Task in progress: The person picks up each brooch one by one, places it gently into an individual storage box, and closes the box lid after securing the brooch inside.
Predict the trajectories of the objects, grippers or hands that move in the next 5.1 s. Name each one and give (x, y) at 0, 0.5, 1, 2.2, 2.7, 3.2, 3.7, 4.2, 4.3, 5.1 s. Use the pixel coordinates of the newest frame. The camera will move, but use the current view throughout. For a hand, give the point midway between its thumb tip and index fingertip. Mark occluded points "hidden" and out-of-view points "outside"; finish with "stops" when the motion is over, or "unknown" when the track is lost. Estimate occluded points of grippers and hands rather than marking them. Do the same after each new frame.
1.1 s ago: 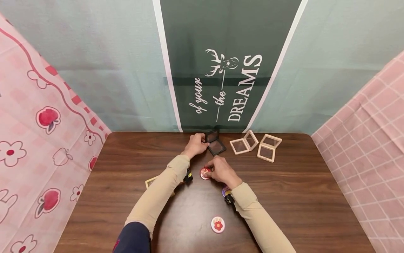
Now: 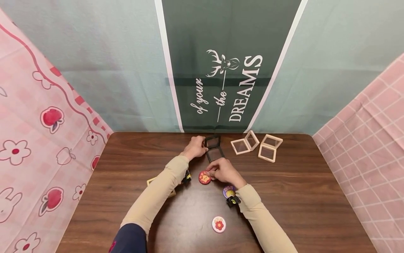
black display box: (213, 150) (212, 156) (209, 163) (208, 179) stops
round red brooch: (205, 178) (208, 179) (210, 183) (210, 186) (208, 183) stops
left hand: (210, 149) (208, 155) (206, 162) (204, 177) (204, 177) (204, 177) (204, 177) (204, 177) (205, 176) (209, 168)
right hand: (211, 174) (214, 176) (217, 181) (218, 185) (217, 182) (219, 183) (219, 183) (218, 183) (218, 183) (220, 187)

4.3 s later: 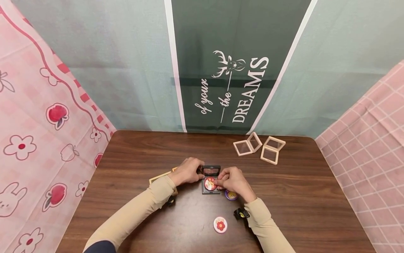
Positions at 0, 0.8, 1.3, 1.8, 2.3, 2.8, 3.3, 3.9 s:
left hand: (207, 177) (212, 169) (212, 170) (213, 177) (214, 190) (214, 192) (214, 193) (213, 195)
right hand: (221, 184) (222, 187) (221, 191) (222, 190) (222, 187) (221, 188) (221, 192) (220, 194)

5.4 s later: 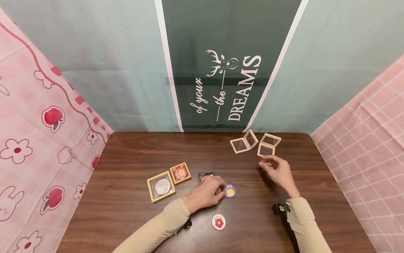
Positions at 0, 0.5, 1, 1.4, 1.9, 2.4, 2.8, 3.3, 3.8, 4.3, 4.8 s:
round purple and yellow brooch: (230, 191) (230, 191) (230, 192) (231, 192) (235, 194) (235, 195) (235, 198) (235, 198) (234, 197) (232, 197) (234, 193)
cream display box: (268, 145) (268, 146) (269, 146) (269, 147) (268, 147) (269, 147) (269, 149) (268, 153) (266, 158) (262, 163) (256, 169)
left hand: (230, 193) (232, 194) (233, 194) (233, 193) (237, 193) (239, 195) (239, 195) (239, 194) (237, 193) (236, 193) (236, 190)
right hand: (266, 162) (279, 152) (284, 147) (282, 146) (281, 146) (281, 148) (282, 149) (282, 154) (279, 159) (276, 165) (270, 171)

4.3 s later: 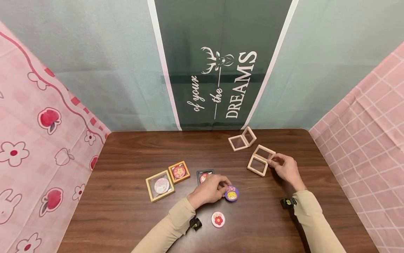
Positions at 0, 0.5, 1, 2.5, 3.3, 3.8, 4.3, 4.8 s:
round purple and yellow brooch: (231, 194) (233, 190) (231, 186) (243, 182) (244, 182) (244, 182) (249, 184) (249, 184)
cream display box: (261, 160) (254, 166) (249, 174) (246, 180) stops
left hand: (235, 190) (235, 187) (235, 183) (243, 180) (244, 180) (244, 181) (243, 181) (243, 187)
right hand: (275, 162) (269, 168) (263, 175) stops

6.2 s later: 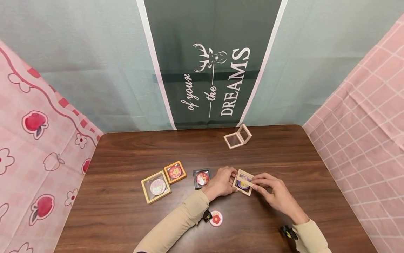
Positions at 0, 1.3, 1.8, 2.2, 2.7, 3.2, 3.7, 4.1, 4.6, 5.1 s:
left hand: (242, 185) (247, 184) (248, 185) (248, 185) (248, 186) (247, 186) (236, 199) (227, 212) (223, 218) (221, 220)
right hand: (257, 187) (260, 197) (260, 198) (260, 198) (260, 199) (260, 198) (257, 186) (259, 167) (258, 148) (255, 138)

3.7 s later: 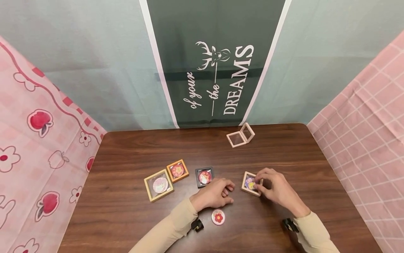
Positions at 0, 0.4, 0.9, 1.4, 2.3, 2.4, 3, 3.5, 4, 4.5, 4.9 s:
pale pink display box: (241, 136) (241, 136) (241, 136) (241, 136) (241, 138) (241, 139) (237, 147) (234, 155) (232, 164) (231, 168) (232, 169)
white brooch with red flower: (218, 217) (219, 217) (218, 217) (218, 217) (217, 216) (216, 216) (215, 214) (217, 211) (219, 206) (222, 191) (228, 181)
left hand: (239, 198) (229, 211) (226, 217) (224, 219) (221, 215) (220, 214) (218, 212) (220, 209) (222, 203) (225, 188) (231, 178)
right hand: (260, 186) (262, 166) (261, 147) (258, 137) (257, 136) (257, 137) (253, 142) (250, 150) (247, 159) (246, 164) (247, 165)

